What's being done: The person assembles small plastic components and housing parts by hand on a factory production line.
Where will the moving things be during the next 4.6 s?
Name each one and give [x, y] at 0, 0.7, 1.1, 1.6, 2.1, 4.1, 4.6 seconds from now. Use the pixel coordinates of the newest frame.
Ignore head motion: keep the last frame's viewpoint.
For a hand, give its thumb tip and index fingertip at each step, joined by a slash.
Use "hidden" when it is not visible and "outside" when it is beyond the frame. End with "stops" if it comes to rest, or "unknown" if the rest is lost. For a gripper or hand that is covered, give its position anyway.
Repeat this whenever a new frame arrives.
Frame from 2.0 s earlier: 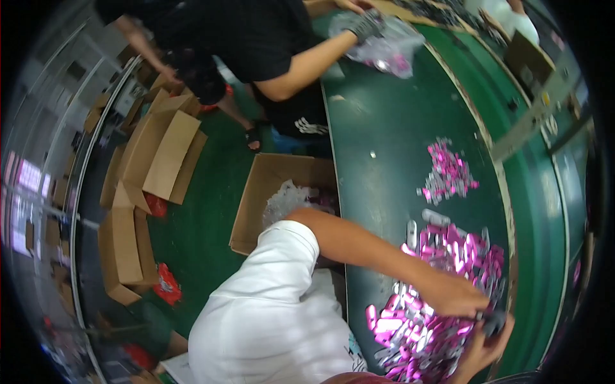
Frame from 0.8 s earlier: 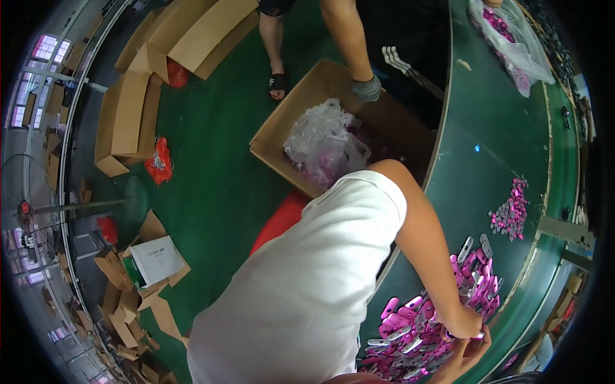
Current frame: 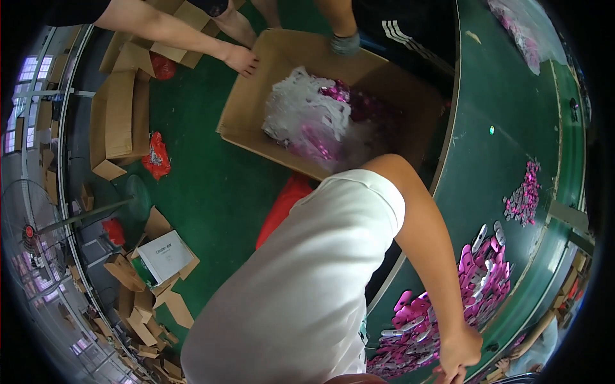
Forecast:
pink and gray handheld fan body: hidden hidden hidden [456, 360] [502, 333] outside outside
left hand: [449, 373]/[452, 358] [428, 369]/[441, 357] [441, 368]/[456, 355] [471, 365]/[490, 348] [484, 299]/[491, 290] [493, 292]/[501, 293] [482, 294]/[493, 293]
right hand: [455, 364]/[463, 354] [413, 370]/[430, 360] [422, 361]/[437, 351] [442, 362]/[457, 357] [484, 275]/[493, 278] [457, 371]/[454, 375] [474, 360]/[477, 356]

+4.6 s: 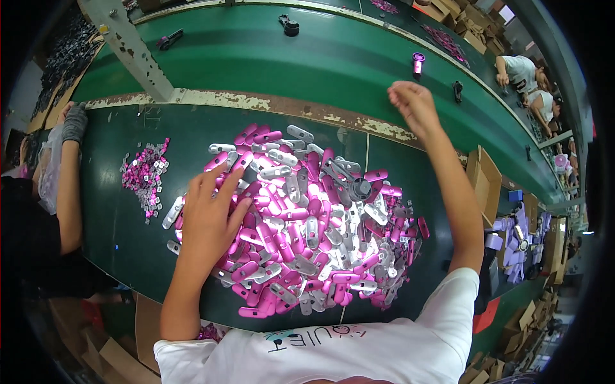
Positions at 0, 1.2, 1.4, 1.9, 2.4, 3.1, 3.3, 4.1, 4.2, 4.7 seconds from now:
pink and gray handheld fan body: [170, 39] hidden hidden hidden hidden hidden hidden [300, 60] [309, 107] [279, 188]
pink oblong cover with gray inside: hidden [264, 189] [265, 193] [271, 202] [271, 200] [285, 232] [271, 215] [269, 204] [264, 204] hidden
small square button: hidden hidden hidden [290, 190] [277, 197] hidden hidden hidden hidden hidden
left hand: [242, 198]/[238, 179] [258, 197]/[256, 191] [259, 196]/[266, 196] [263, 211]/[271, 201] [269, 205]/[270, 196] [282, 231]/[287, 237] [271, 213]/[274, 221] [263, 201]/[276, 198] [255, 203]/[270, 201] [265, 207]/[284, 204]
right hand: [397, 86]/[392, 84] [338, 132]/[337, 112] [357, 152]/[341, 135] [293, 192]/[287, 177] [286, 201]/[281, 191] [311, 209]/[301, 191] [342, 98]/[348, 85] [292, 28]/[282, 39] [306, 65]/[288, 85] [263, 177]/[255, 156]

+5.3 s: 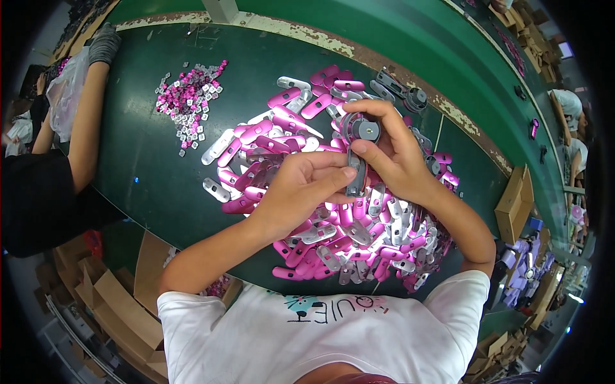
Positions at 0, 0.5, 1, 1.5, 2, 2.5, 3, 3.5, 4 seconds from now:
pink and gray handheld fan body: [358, 149] [358, 143] [375, 149] [341, 171] [343, 172] [355, 185] [375, 205] [476, 46] [495, 75]
left hand: [351, 170]/[361, 168] [345, 164]/[344, 168] [350, 167]/[352, 172] [327, 139]/[358, 154] [339, 152]/[358, 182] [346, 199]/[352, 184] [352, 221]/[368, 205] [319, 134]/[318, 103] [322, 137]/[328, 110]
right hand: [353, 144]/[350, 107] [358, 143]/[349, 109] [364, 157]/[366, 116] [368, 200]/[354, 179] [333, 180]/[333, 153] [377, 185]/[368, 170] [382, 218]/[374, 203] [478, 52]/[482, 48] [413, 102]/[418, 81]

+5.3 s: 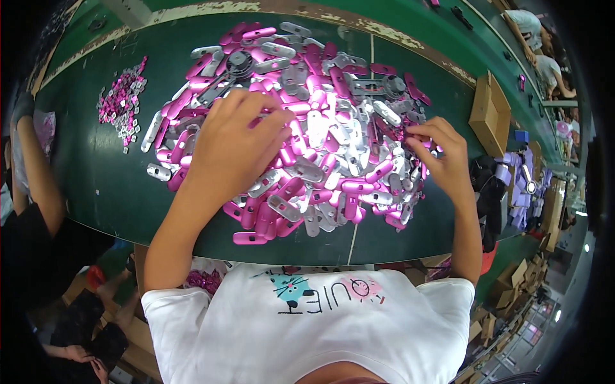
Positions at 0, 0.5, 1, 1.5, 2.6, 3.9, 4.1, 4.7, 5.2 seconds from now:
gray handheld fan body: [383, 87] [383, 87] [302, 115] hidden [304, 107] [304, 107] [304, 107] [304, 107] hidden
pink and gray handheld fan body: hidden hidden hidden hidden hidden outside [343, 85] [325, 112] [315, 99]
pink oblong cover with gray inside: hidden hidden hidden hidden [326, 122] [303, 127] [314, 130] hidden hidden
small square button: hidden hidden hidden [413, 43] [328, 122] hidden hidden hidden hidden
left hand: [279, 132]/[288, 116] [362, 94]/[362, 75] [287, 124]/[280, 117] [380, 76]/[377, 69] [321, 136]/[320, 123] [300, 121]/[310, 124] [301, 121]/[314, 119] [301, 120]/[322, 124] [301, 127]/[300, 126]
right hand: [412, 143]/[414, 132] [400, 152]/[403, 144] [395, 146]/[399, 140] [422, 41]/[413, 37] [336, 132]/[335, 114] outside [334, 84]/[343, 25] [316, 111]/[324, 67] [314, 100]/[301, 62]

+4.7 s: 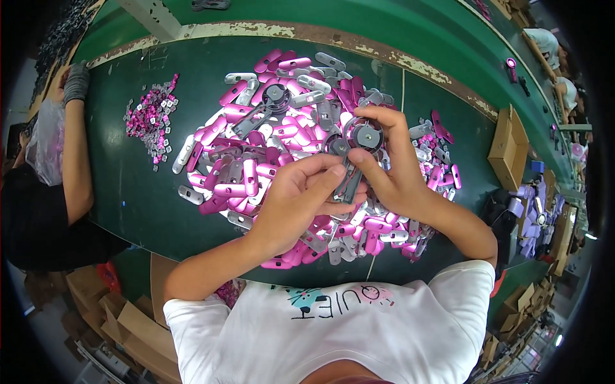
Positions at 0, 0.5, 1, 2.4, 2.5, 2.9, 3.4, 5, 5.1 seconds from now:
pink and gray handheld fan body: [357, 156] [351, 143] [362, 194] [342, 186] [341, 186] [351, 205] [358, 202] [483, 39] [483, 39]
left hand: [335, 163]/[353, 165] [334, 168]/[333, 165] [319, 144]/[354, 142] [330, 198]/[332, 172] [327, 198]/[329, 169] [335, 221]/[354, 169] [341, 217]/[346, 204] [361, 196]/[373, 180] [389, 164]/[398, 153]
right hand: [349, 154]/[360, 112] [350, 149]/[339, 106] [358, 200]/[355, 197] [367, 184]/[353, 166] [365, 187]/[353, 174] [376, 212]/[369, 202] [378, 208]/[372, 201] [415, 136]/[418, 129] [416, 138]/[419, 130]

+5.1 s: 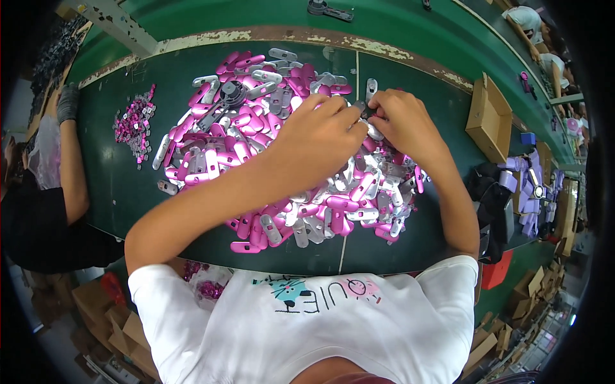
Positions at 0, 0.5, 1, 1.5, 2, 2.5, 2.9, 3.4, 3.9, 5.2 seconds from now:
pink oblong cover with gray inside: hidden hidden hidden [310, 157] [313, 161] [310, 159] [314, 160] [317, 157] [318, 169] hidden
left hand: [347, 145]/[354, 132] [334, 156]/[338, 148] [294, 153]/[298, 147] [301, 155]/[307, 129] [305, 158]/[308, 138] [305, 151]/[308, 131] [309, 167]/[313, 135] [309, 163]/[312, 140] [309, 168]/[305, 155] [230, 201]/[239, 185]
right hand: [377, 118]/[379, 109] [368, 132]/[370, 127] [320, 140]/[317, 130] [325, 160]/[322, 147] [325, 160]/[319, 150] [325, 163]/[322, 150] [325, 160]/[316, 147] [322, 161]/[323, 153] [330, 164]/[329, 144] [311, 160]/[296, 106]

